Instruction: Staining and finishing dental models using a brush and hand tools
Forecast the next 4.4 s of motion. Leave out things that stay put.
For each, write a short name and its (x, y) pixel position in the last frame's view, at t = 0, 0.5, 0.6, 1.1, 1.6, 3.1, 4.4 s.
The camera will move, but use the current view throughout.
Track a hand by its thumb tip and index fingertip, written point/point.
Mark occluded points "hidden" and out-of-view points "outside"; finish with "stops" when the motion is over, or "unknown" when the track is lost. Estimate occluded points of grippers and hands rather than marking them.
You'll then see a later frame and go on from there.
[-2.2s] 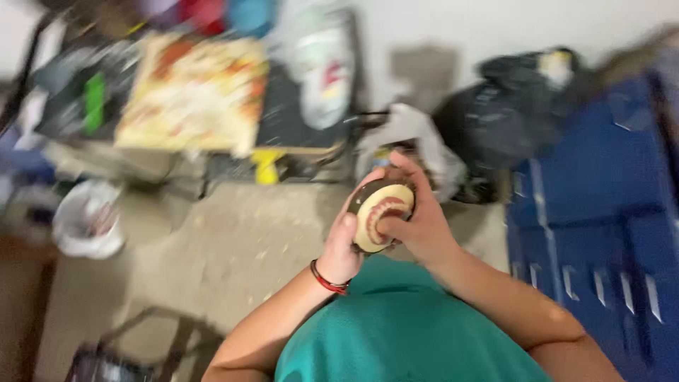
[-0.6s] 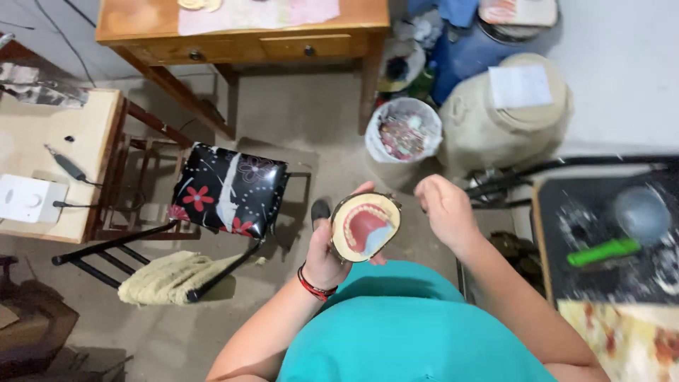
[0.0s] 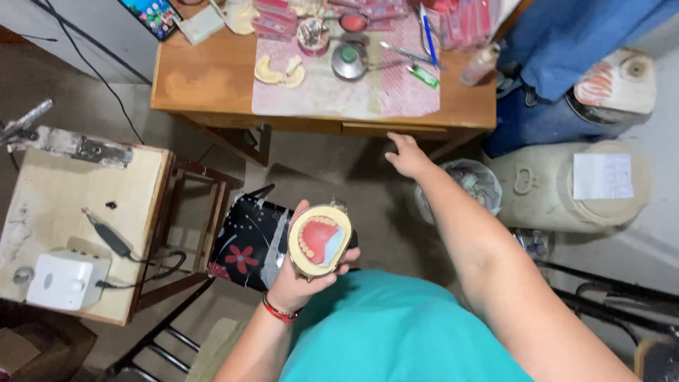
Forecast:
dental model in metal flask: (319, 240) (320, 196) (325, 195) (346, 176) (449, 169) outside outside
wooden tool drawer: (395, 129) (392, 153) (394, 154) (394, 154) (394, 154) hidden hidden
yellow and black utility knife: hidden (396, 162) (396, 162) (455, 190) (529, 225) outside outside
left hand: (327, 291)/(297, 200) (334, 230)/(304, 170) (341, 229)/(311, 171) (361, 215)/(329, 151) (432, 203)/(449, 137) outside outside
right hand: (386, 153)/(389, 134) (389, 207)/(382, 189) (390, 194)/(390, 196) (403, 184)/(401, 169) (520, 239)/(518, 221) outside outside

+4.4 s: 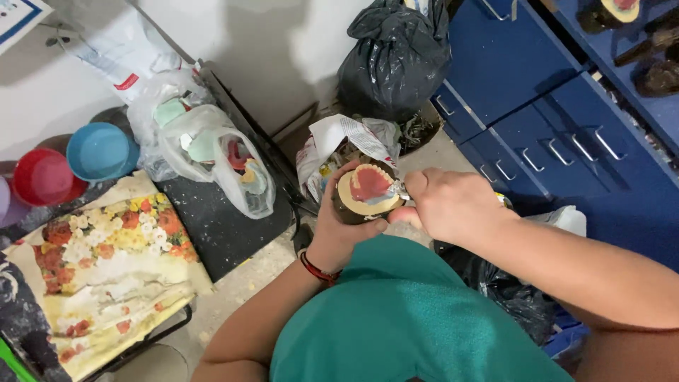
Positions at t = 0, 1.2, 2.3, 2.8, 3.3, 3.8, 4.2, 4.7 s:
dental model in metal flask: (367, 192) (324, 176) (337, 178) (332, 179) (330, 180) (327, 175) (330, 181) (330, 184)
yellow and black utility knife: (406, 191) (363, 177) (367, 179) (364, 177) (359, 187) (353, 185) (358, 180) (355, 190)
left hand: (384, 227)/(356, 165) (335, 213)/(317, 145) (348, 221)/(322, 144) (359, 218)/(304, 149) (357, 204)/(304, 154) (351, 195)/(299, 150) (355, 211)/(305, 159) (353, 202)/(308, 158)
right hand: (392, 216)/(421, 190) (343, 201)/(390, 171) (353, 213)/(395, 183) (345, 214)/(390, 192) (349, 205)/(382, 202) (344, 198)/(371, 204) (336, 217)/(386, 193) (345, 211)/(378, 206)

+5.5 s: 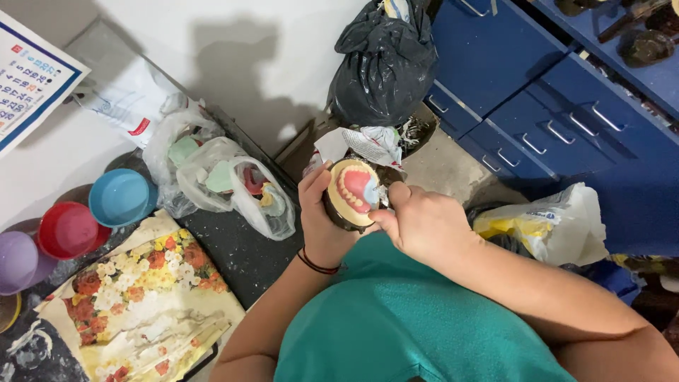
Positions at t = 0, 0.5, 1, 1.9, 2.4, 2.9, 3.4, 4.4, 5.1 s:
dental model in metal flask: (352, 193) (352, 190) (359, 198) (355, 195) (351, 193) (362, 194) (364, 201) (360, 194) (368, 199)
left hand: (382, 214)/(325, 176) (376, 204)/(323, 173) (387, 219)/(332, 179) (386, 223)/(323, 171) (383, 205)/(323, 168) (380, 248)/(344, 166) (380, 254)/(357, 170) (385, 232)/(350, 168) (390, 232)/(352, 176)
right hand: (372, 215)/(403, 210) (370, 211)/(399, 211) (377, 223)/(409, 204) (368, 222)/(404, 200) (370, 215)/(400, 220) (377, 243)/(408, 194) (373, 237)/(400, 198) (380, 217)/(404, 185) (392, 221)/(411, 202)

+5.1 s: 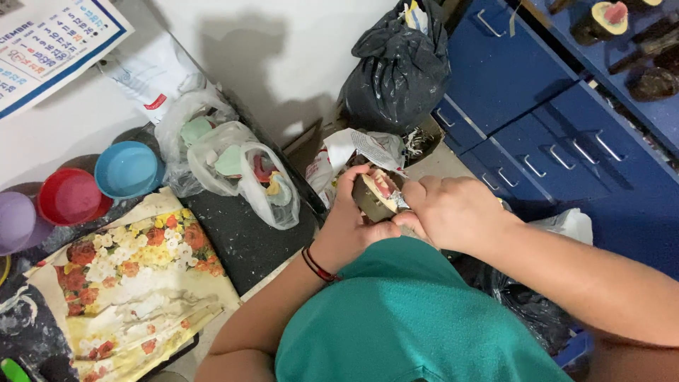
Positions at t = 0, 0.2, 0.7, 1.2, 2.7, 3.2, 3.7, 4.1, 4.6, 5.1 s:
dental model in metal flask: (378, 194) (374, 189) (382, 195) (378, 188) (392, 191) (393, 204) (389, 209) (391, 214) (371, 190) (373, 191)
yellow and black utility knife: (400, 199) (399, 196) (403, 197) (402, 193) (433, 161) (432, 173) (442, 162) (429, 162) (421, 177) (410, 177)
left hand: (398, 228)/(364, 171) (398, 221)/(363, 166) (382, 228)/(368, 168) (388, 215)/(368, 168) (356, 172)/(399, 180) (376, 214)/(405, 161) (397, 211)/(409, 169) (383, 192)/(411, 194) (342, 159)/(379, 175) (338, 168)/(386, 195)
right hand: (399, 219)/(420, 202) (395, 210)/(417, 196) (395, 222)/(415, 191) (394, 210)/(412, 189) (409, 188)/(433, 125) (415, 191)/(432, 133) (411, 188)/(448, 118) (403, 172)/(411, 136) (423, 181)/(419, 190) (388, 240)/(428, 186)

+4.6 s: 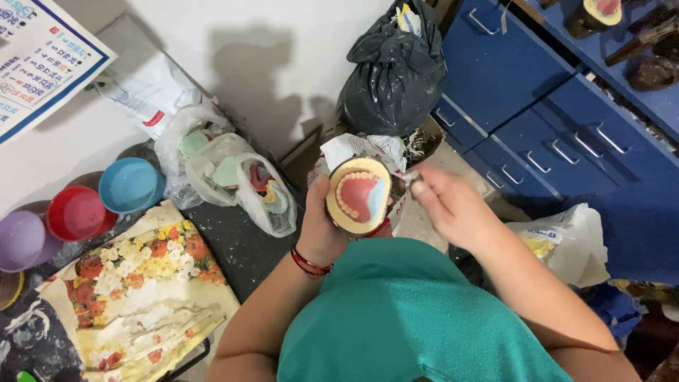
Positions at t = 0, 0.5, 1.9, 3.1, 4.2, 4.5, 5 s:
dental model in metal flask: (360, 195) (364, 196) (366, 203) (360, 200) (372, 220) (373, 217) (348, 188)
yellow and black utility knife: (412, 179) (400, 180) (390, 205) (397, 186) (414, 171) (417, 160) (419, 165)
left hand: (329, 166)/(366, 180) (327, 174)/(376, 199) (345, 180)/(369, 209) (335, 211)/(349, 160) (348, 199)/(383, 182) (357, 197)/(384, 178) (312, 162)/(366, 181)
right hand: (413, 184)/(411, 192) (381, 244)/(419, 188) (378, 226)/(406, 207) (370, 208)/(381, 181) (388, 194)/(408, 135) (392, 183)/(409, 125) (411, 170)/(419, 162)

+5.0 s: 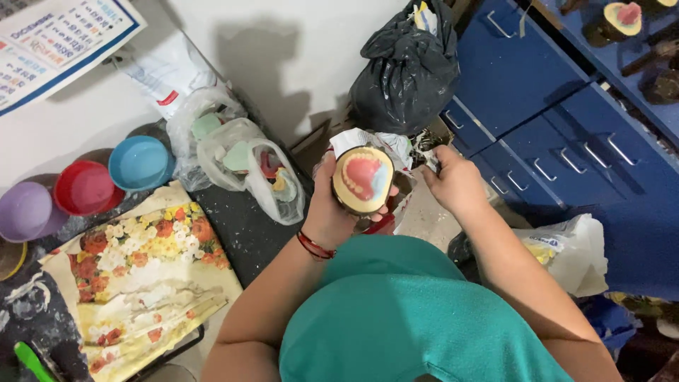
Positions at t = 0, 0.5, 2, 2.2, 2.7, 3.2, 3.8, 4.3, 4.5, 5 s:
dental model in metal flask: (363, 179) (333, 179) (163, 304) (173, 297) (143, 307) (161, 295) (161, 295) hidden hidden hidden
yellow and black utility knife: (432, 162) (409, 183) (228, 269) (190, 258) (205, 255) (205, 255) hidden hidden hidden hidden
left hand: (330, 150)/(382, 173) (296, 163)/(347, 178) (140, 293)/(157, 289) (145, 284)/(156, 293) (98, 380)/(90, 342) outside outside outside outside outside
right hand: (423, 167)/(432, 160) (401, 186)/(419, 191) (232, 281)/(221, 257) (197, 265)/(181, 245) (159, 337)/(112, 287) (175, 322)/(137, 271) outside outside outside outside

